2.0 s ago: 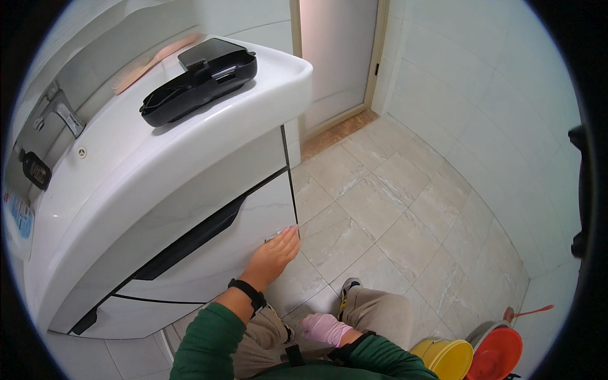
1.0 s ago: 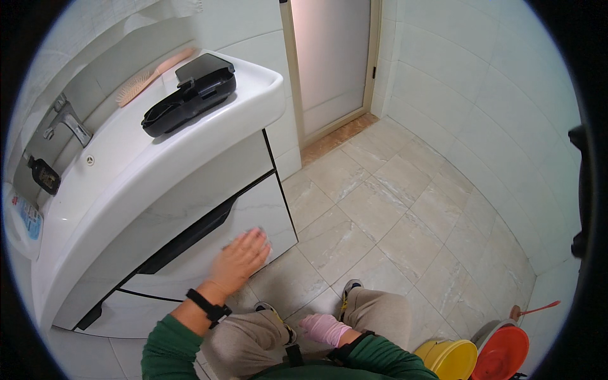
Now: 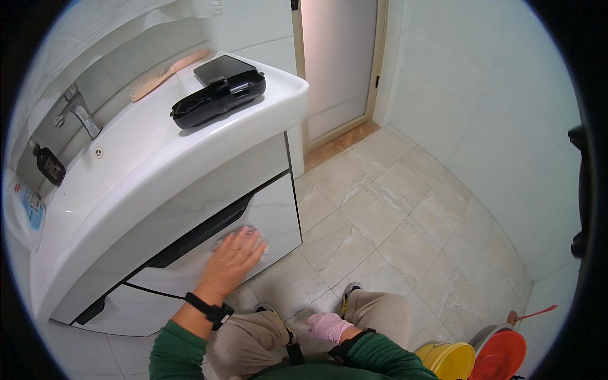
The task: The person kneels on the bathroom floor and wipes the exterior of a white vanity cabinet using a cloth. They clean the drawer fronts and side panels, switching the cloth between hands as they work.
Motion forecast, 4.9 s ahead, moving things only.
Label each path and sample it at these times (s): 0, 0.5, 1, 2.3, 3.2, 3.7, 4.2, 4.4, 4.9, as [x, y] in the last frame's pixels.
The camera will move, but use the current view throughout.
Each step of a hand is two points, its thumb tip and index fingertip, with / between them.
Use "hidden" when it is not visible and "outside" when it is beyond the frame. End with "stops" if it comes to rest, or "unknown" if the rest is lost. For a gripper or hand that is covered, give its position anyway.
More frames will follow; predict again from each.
white patterned cloth: [247, 243] [205, 269] [241, 268] [228, 260] [196, 289] [146, 292] [173, 299] [139, 290] [143, 301]
left hand: [249, 260]/[260, 246] [209, 280]/[218, 267] [240, 281]/[251, 270] [226, 275]/[236, 265] [196, 297]/[205, 289] [155, 297]/[154, 289] [173, 306]/[169, 293] [144, 295]/[133, 287] [151, 305]/[134, 299]

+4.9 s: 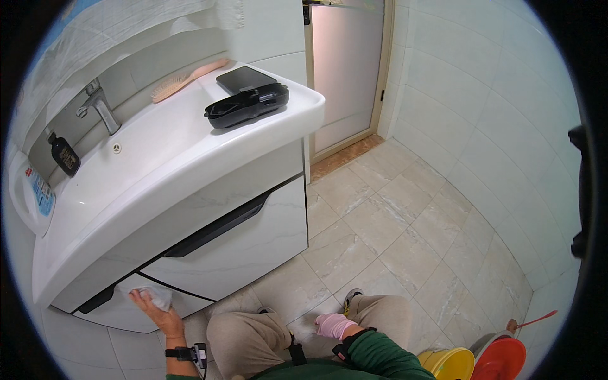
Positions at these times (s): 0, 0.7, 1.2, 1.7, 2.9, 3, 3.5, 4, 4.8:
white patterned cloth: [150, 294] [142, 290] [104, 317] [164, 294] [135, 314] [112, 319] [132, 324] [126, 326] [132, 325]
left hand: [157, 300]/[141, 292] [148, 295]/[126, 289] [99, 311]/[98, 312] [168, 297]/[141, 293] [122, 310]/[127, 308] [102, 316]/[107, 311] [115, 323]/[120, 315] stops

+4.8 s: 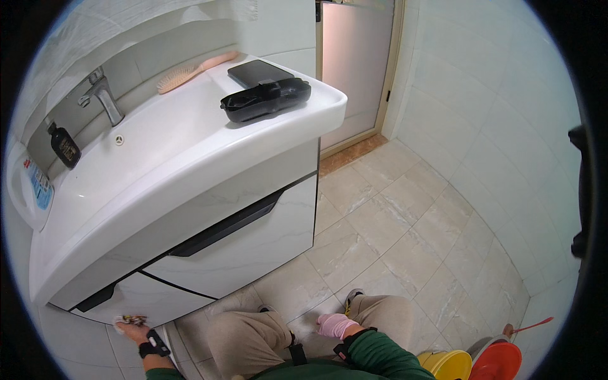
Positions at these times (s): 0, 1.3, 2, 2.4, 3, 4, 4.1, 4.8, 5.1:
white patterned cloth: [130, 322] [130, 297] [152, 299] [186, 303] [123, 317] [182, 293] [188, 293] [195, 303] [174, 315]
left hand: [116, 317]/[122, 310] [132, 296]/[112, 298] [140, 300]/[144, 290] [178, 301]/[180, 295] [118, 311]/[120, 308] [172, 292]/[171, 283] [177, 291]/[176, 283] [192, 301]/[191, 294] [168, 311]/[171, 308]

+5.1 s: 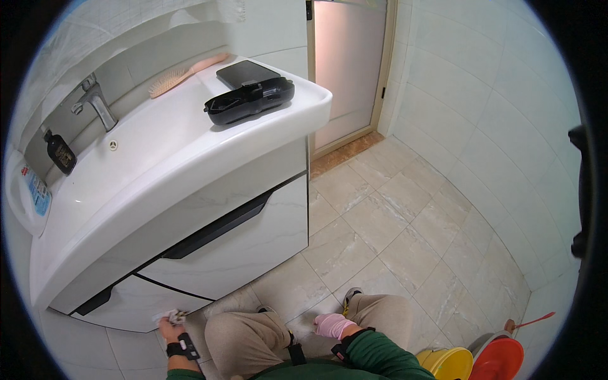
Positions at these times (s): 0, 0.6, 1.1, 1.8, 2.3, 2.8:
white patterned cloth: [173, 317] [196, 313] [126, 331] [178, 312] [190, 295] [176, 289]
left hand: [167, 313]/[170, 311] [188, 311]/[190, 307] [125, 328]/[126, 325] [178, 315]/[182, 311] [182, 295]/[183, 286] [167, 289]/[166, 279]

